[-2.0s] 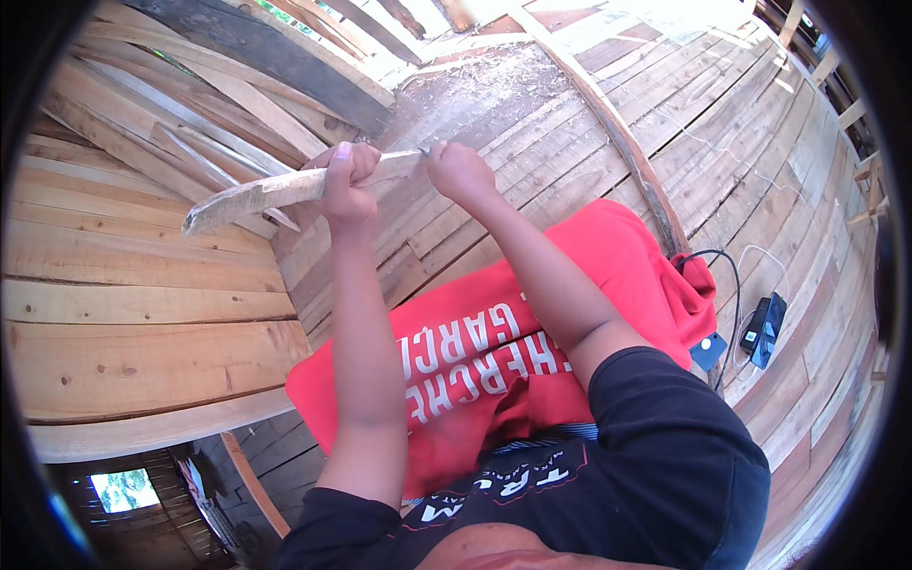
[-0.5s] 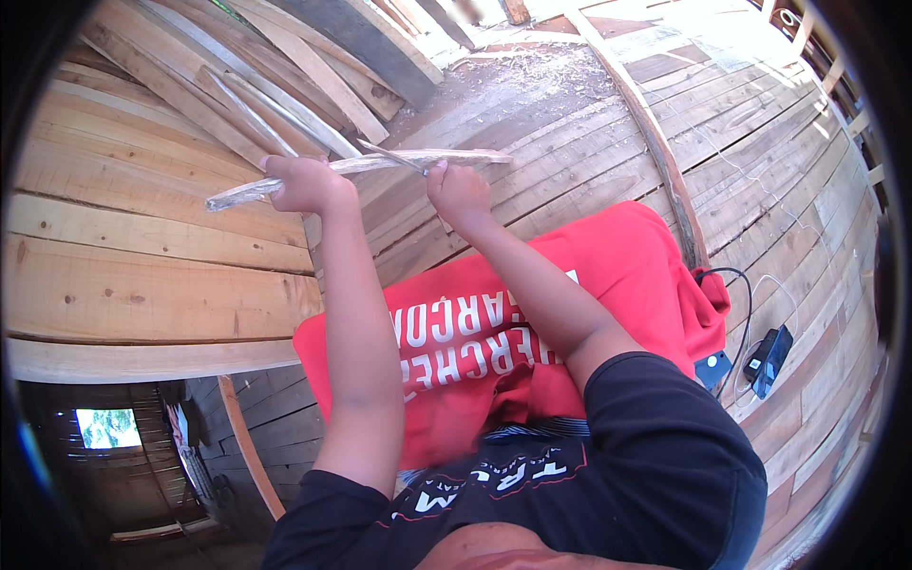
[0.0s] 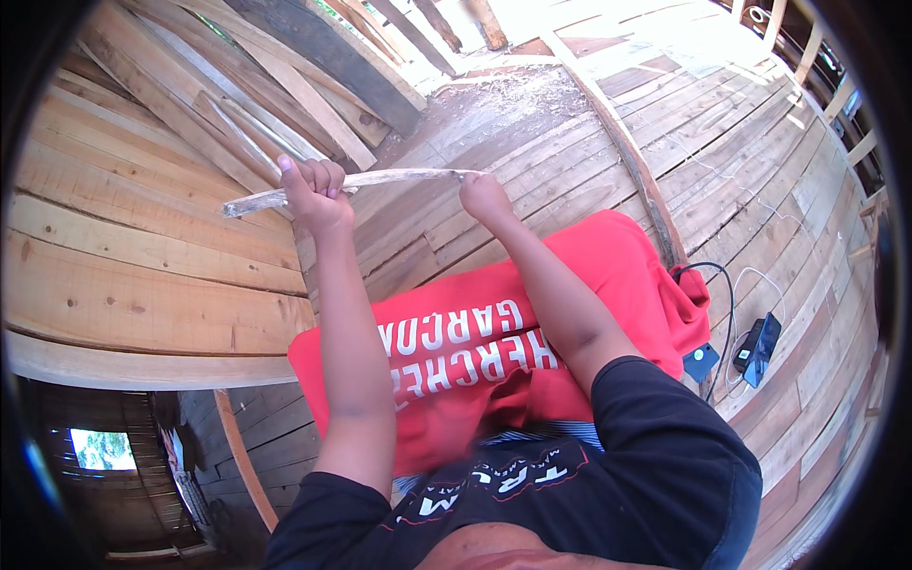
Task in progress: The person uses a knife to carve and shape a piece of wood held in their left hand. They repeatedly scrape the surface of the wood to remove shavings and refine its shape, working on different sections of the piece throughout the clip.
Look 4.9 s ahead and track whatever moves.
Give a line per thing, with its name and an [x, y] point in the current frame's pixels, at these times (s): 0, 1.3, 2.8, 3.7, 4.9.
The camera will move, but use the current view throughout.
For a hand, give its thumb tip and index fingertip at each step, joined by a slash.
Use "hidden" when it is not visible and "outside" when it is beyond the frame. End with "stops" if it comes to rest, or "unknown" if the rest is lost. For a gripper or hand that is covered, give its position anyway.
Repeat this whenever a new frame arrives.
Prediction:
long pale carved wood piece: [356, 180] [392, 167] [404, 157] [403, 153] [403, 148]
thin-bladed knife: [457, 174] [442, 160] [457, 150] [462, 140] [468, 149]
left hand: [280, 159]/[305, 193] [356, 161]/[345, 193] [373, 149]/[359, 181] [368, 148]/[353, 177] [367, 143]/[354, 174]
right hand: [468, 171]/[469, 191] [467, 153]/[470, 176] [476, 149]/[479, 168] stops

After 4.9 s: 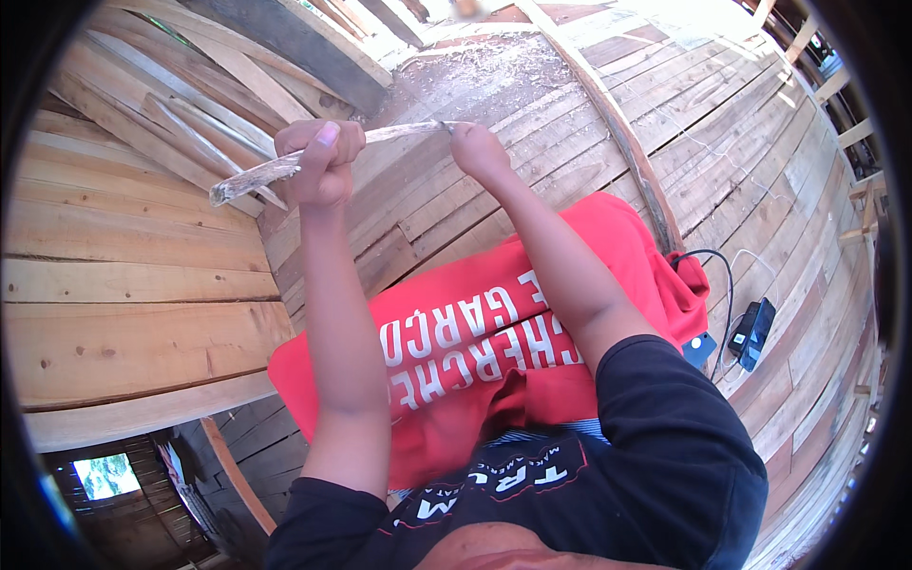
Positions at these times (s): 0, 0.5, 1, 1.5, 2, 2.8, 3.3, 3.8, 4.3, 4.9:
long pale carved wood piece: [372, 135] [401, 125] [382, 115] [377, 130] [377, 129] [358, 148] [297, 216] [285, 244] [301, 214] [286, 228]
thin-bladed knife: [443, 125] [463, 125] [417, 105] [401, 113] [470, 131] [415, 120] [375, 163] [359, 166] [402, 179] [410, 161]
left hand: [328, 134]/[315, 171] [356, 106]/[351, 155] [327, 88]/[329, 139] [325, 114]/[323, 161] [327, 114]/[323, 158] [306, 141]/[306, 180] [243, 220]/[261, 253] [240, 247]/[265, 271] [282, 217]/[302, 244] [244, 244]/[267, 274]
right hand: [460, 126]/[461, 144] [471, 126]/[470, 146] [441, 110]/[440, 133] [440, 114]/[437, 139] [475, 128]/[472, 144] [447, 123]/[448, 143] [400, 178]/[414, 184] [383, 183]/[403, 188] [410, 170]/[441, 184] [429, 162]/[450, 186]

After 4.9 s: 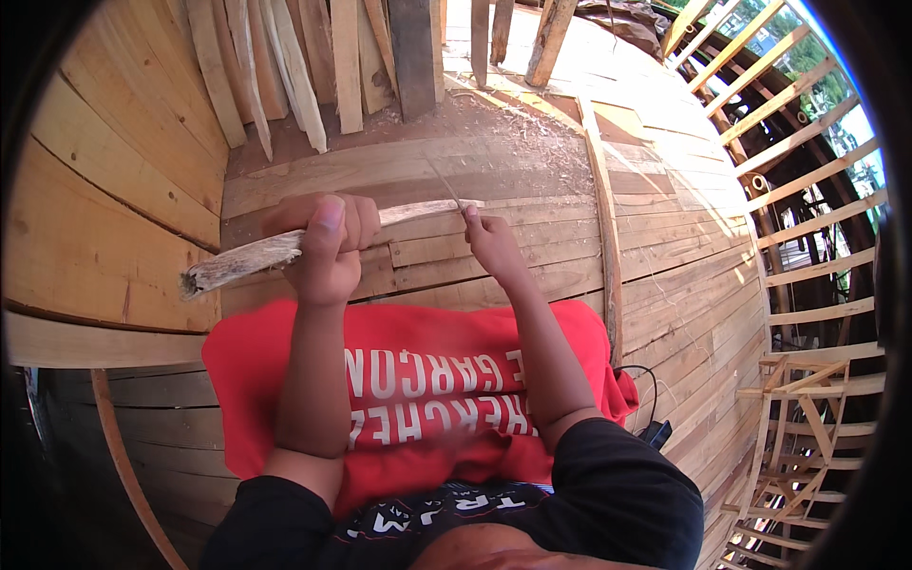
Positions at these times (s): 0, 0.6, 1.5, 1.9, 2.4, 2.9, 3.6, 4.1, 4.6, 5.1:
long pale carved wood piece: [386, 217] [409, 223] [387, 229] [390, 237] [383, 240] [384, 244] [379, 237] [367, 241] [357, 230] [341, 226]
thin-bladed knife: [453, 195] [429, 203] [442, 209] [447, 206] [440, 201] [458, 198] [469, 199] [493, 221] [463, 196] [436, 187]
left hand: [324, 202]/[314, 251] [335, 221]/[329, 271] [340, 258]/[309, 273] [347, 228]/[331, 254] [333, 192]/[341, 241] [324, 194]/[334, 242] [311, 187]/[321, 229] [304, 188]/[319, 232] [304, 184]/[316, 226] [287, 183]/[301, 225]
right hand: [474, 208]/[472, 238] [469, 208]/[464, 233] [469, 219]/[462, 244] [468, 222]/[468, 240] [468, 218]/[467, 234] [470, 217]/[473, 226] [472, 214]/[477, 224] [496, 228]/[499, 241] [479, 213]/[485, 227] [465, 207]/[468, 223]

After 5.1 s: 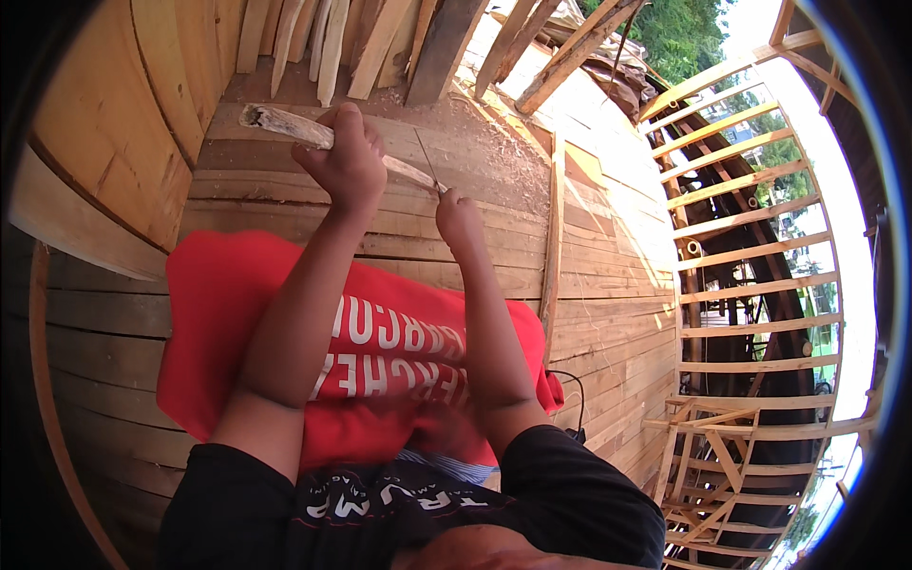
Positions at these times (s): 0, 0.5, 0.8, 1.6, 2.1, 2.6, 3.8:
long pale carved wood piece: [390, 164] [374, 159] [409, 171] [387, 160] [389, 160] [414, 143] [454, 181]
thin-bladed knife: [432, 171] [410, 165] [469, 221] [459, 195] [416, 212] [498, 189] [438, 158]
left hand: [356, 107]/[352, 149] [332, 108]/[323, 143] [378, 111]/[371, 153] [339, 107]/[330, 141] [349, 106]/[344, 143] [390, 84]/[373, 129] [423, 149]/[385, 182]
right hand: [453, 197]/[449, 212] [435, 176]/[432, 192] [476, 232]/[471, 245] [458, 212]/[456, 220] [434, 211]/[446, 228] [489, 209]/[483, 239] [446, 181]/[438, 206]

